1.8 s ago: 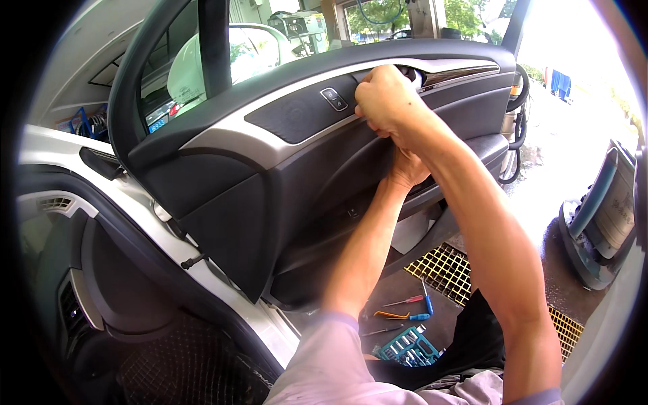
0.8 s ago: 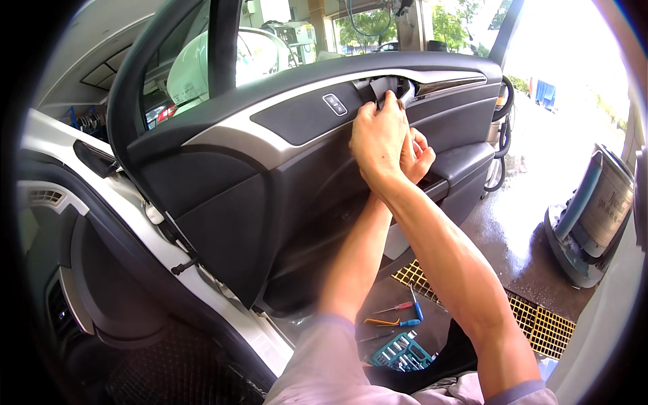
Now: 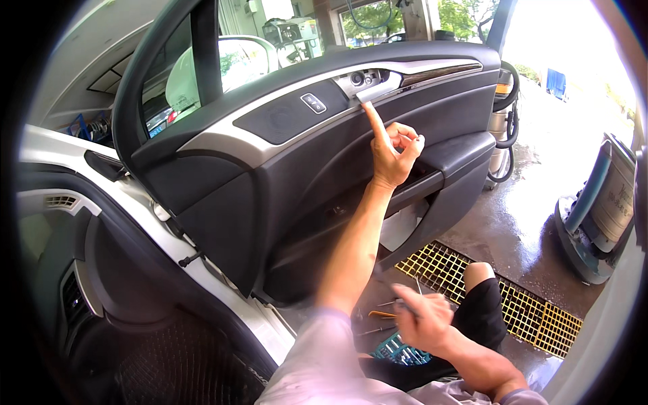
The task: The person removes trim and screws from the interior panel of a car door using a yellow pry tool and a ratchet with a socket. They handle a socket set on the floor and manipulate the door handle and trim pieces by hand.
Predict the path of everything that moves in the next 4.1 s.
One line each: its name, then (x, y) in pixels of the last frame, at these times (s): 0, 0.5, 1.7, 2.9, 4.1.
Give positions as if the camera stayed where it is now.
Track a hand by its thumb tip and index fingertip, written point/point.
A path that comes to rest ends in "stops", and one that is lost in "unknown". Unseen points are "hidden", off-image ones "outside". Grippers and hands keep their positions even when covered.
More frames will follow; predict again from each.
small black plastic trim cover: (404, 307) (429, 291) hidden hidden hidden
silver interior door handle: (379, 89) (362, 92) hidden hidden hidden
left hand: (417, 140)/(361, 103) (377, 256)/(382, 239) (262, 370)/(249, 370) (275, 372)/(252, 380) (271, 374)/(248, 384)
right hand: (400, 310)/(397, 287) (420, 304)/(422, 300) (426, 316)/(431, 319) (405, 308)/(408, 308) (370, 337)/(368, 332)

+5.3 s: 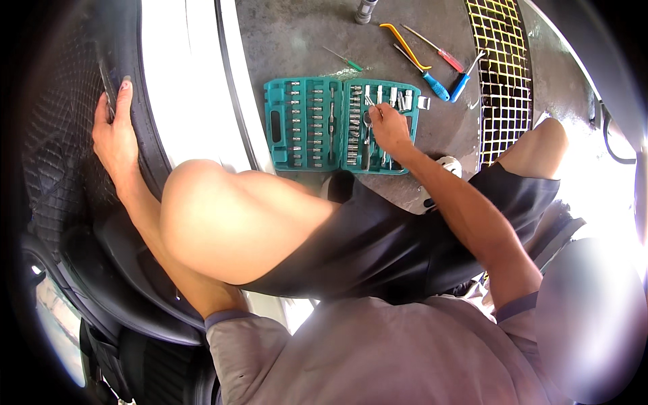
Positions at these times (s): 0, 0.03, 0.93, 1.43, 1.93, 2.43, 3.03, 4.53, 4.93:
slim chrome deep socket: (371, 102) (370, 101) (336, 98) (310, 105) (310, 105) (310, 105) (310, 105) (310, 105) hidden
small chrome socket: (401, 100) (401, 100) (401, 100) (401, 100) (404, 99) (405, 100) (405, 101) (439, 86) (577, 150)
left hand: (125, 82)/(104, 98) (126, 81)/(105, 97) (124, 84)/(104, 100) (124, 82)/(106, 98) (124, 84)/(104, 99) (124, 83)/(105, 99) (123, 84)/(104, 99) (165, 41)/(164, 19) (450, 69)/(440, 71)
right hand: (371, 108)/(372, 112) (369, 108)/(371, 112) (341, 107)/(344, 109) (407, 96)/(407, 96) (402, 106)/(410, 107) (397, 112)/(407, 115) (398, 109)/(406, 109) (390, 91)/(393, 74) (437, 93)/(439, 45)

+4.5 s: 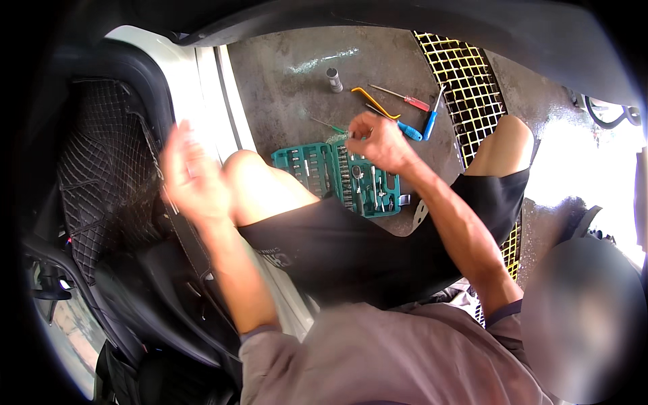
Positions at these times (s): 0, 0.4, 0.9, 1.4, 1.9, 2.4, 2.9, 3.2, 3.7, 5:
small chrome socket: (350, 135) (361, 135) (329, 120) (327, 118) (336, 117) (300, 112) (269, 110) (268, 102) hidden hidden
black-handled socket driver: hidden hidden (399, 166) (369, 159) (379, 174) (302, 167) (321, 173) (316, 163) (343, 144) (506, 193)
ratchet wrench with black grip: (358, 188) (358, 188) (358, 188) (358, 188) (358, 188) (358, 188) (360, 183) (361, 182) (413, 202) (513, 264)
left hand: (199, 132)/(195, 118) (365, 119)/(371, 121) (319, 102)/(331, 97) (313, 100)/(323, 94) (324, 96)/(333, 93) (233, 107)/(244, 95) (255, 99)/(269, 86) (256, 95)/(270, 83) (283, 81)/(277, 68) outside
right hand: (354, 145)/(356, 131) (364, 139)/(367, 102) (383, 158)/(379, 167) (362, 165)/(359, 146) (375, 152)/(351, 153) (352, 153)/(353, 160) (355, 195)/(361, 189) (358, 190)/(365, 194) (396, 207)/(392, 183) (534, 222)/(440, 237)

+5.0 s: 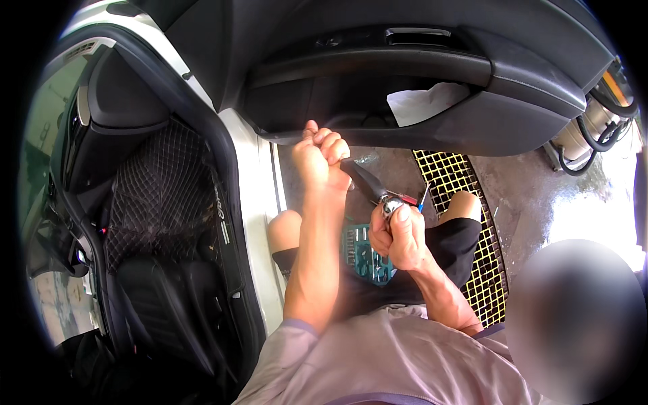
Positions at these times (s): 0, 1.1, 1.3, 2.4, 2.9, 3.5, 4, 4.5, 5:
black-handled socket driver: (362, 179) outside outside outside outside outside hidden hidden hidden
ratchet wrench with black grip: (391, 213) outside outside hidden outside outside outside outside outside
left hand: (309, 127)/(312, 121) outside outside outside outside outside unknown
right hand: (406, 206)/(383, 233) outside outside outside outside outside outside outside outside

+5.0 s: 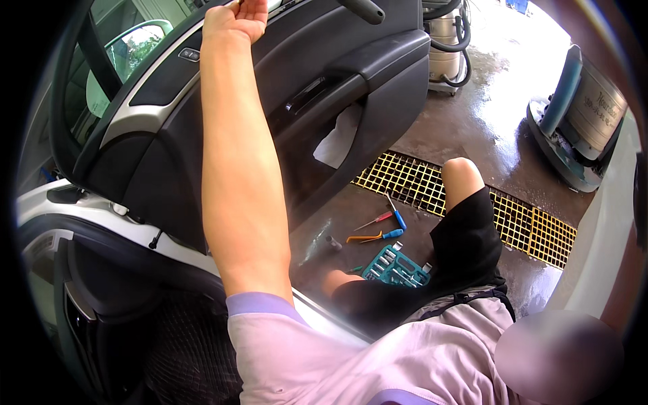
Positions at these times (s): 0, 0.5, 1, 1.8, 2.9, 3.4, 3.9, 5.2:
left hand: (230, 0)/outside (229, 1)/outside outside outside outside outside outside outside
right hand: (279, 16)/(290, 11) (280, 19)/(289, 13) (277, 16)/(285, 9) (271, 18)/(276, 9) (263, 19)/(262, 6) (261, 14)/(257, 1) (250, 6)/outside (311, 9)/outside

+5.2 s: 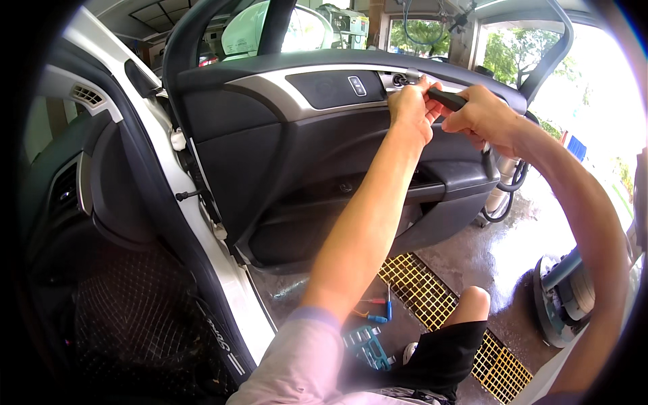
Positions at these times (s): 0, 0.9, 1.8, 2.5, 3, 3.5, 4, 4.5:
ratchet wrench with black grip: (487, 152) (502, 58) (481, 152) (521, 84) (483, 156) (487, 155) (499, 110) (506, 66)
right hand: (460, 125)/(465, 119) (473, 106)/(458, 86) (457, 129)/(460, 125) (482, 118)/(475, 103) (453, 129)/(460, 125) (467, 130)/(467, 119) (475, 126)/(472, 107) (473, 105)/(463, 88)

